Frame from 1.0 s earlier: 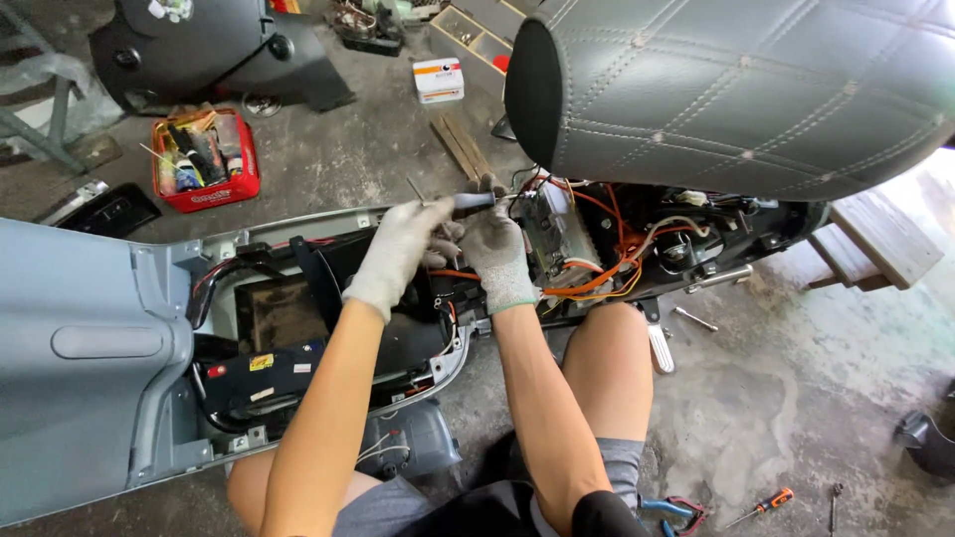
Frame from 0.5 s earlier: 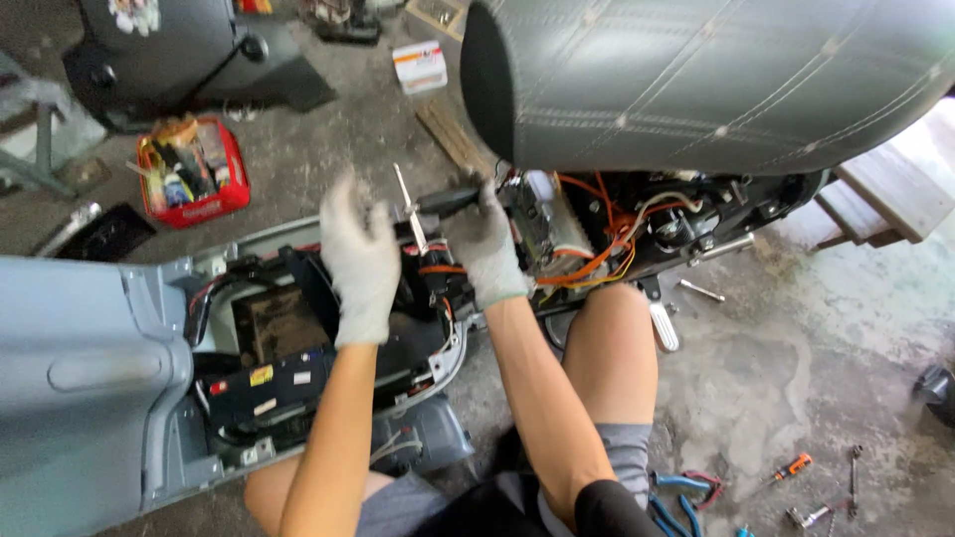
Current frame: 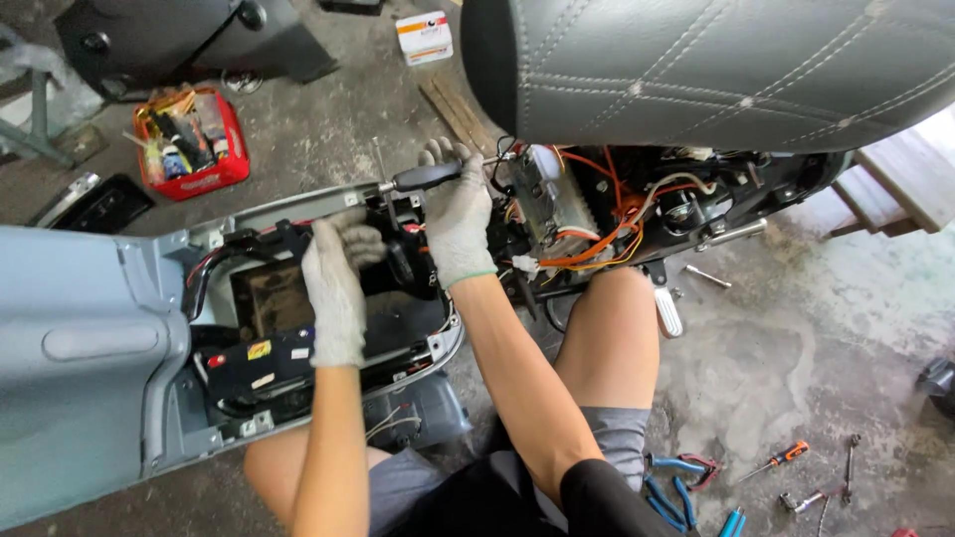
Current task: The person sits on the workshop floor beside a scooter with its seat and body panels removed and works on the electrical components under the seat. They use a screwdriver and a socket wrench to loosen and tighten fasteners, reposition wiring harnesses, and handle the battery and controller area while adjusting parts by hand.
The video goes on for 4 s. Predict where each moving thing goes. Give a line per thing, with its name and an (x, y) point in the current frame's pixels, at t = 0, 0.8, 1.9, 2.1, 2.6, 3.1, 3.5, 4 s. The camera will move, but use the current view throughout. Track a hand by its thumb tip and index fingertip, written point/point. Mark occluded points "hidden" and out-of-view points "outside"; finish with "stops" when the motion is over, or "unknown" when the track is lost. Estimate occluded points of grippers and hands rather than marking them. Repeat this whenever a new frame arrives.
T-handle socket wrench with dark grip: (424, 176) (438, 382) (613, 440) stops
left hand: (317, 225)/(362, 219) (385, 305)/(393, 294) (475, 193)/(481, 189) (472, 194)/(478, 183) (500, 197)/(476, 193) (504, 185)/(494, 197) stops
right hand: (481, 156)/(455, 145) (417, 368)/(419, 399) (606, 399)/(589, 417) stops

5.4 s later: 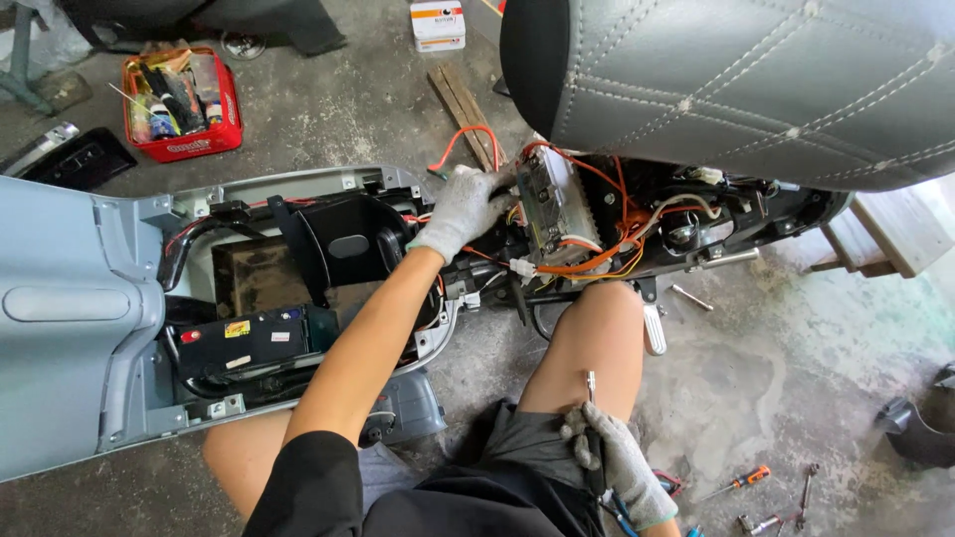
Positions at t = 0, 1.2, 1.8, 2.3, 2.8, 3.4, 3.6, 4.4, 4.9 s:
T-handle socket wrench with dark grip: (594, 445) (601, 454) (597, 447) (596, 445) (599, 445) (598, 442) (563, 430) (482, 395) (476, 385)
orange, yellow and green wire bundle: (472, 139) (468, 145) (472, 135) (479, 149) (488, 167) (497, 194) stops
left hand: (512, 201)/(514, 181) (511, 204)/(510, 186) (510, 199)/(507, 183) (471, 172)/(468, 163) (453, 157)/(442, 154) (510, 358)/(512, 350) (539, 461)/(534, 422) (461, 394)/(470, 405) (461, 393)/(476, 397)
right hand: (592, 408)/(571, 422) (599, 412)/(581, 427) (595, 410)/(576, 426) (596, 408)/(578, 423) (599, 408)/(579, 423) (599, 406)/(579, 420) (596, 390)/(572, 392) (517, 427)/(513, 409) (558, 424)/(558, 407)

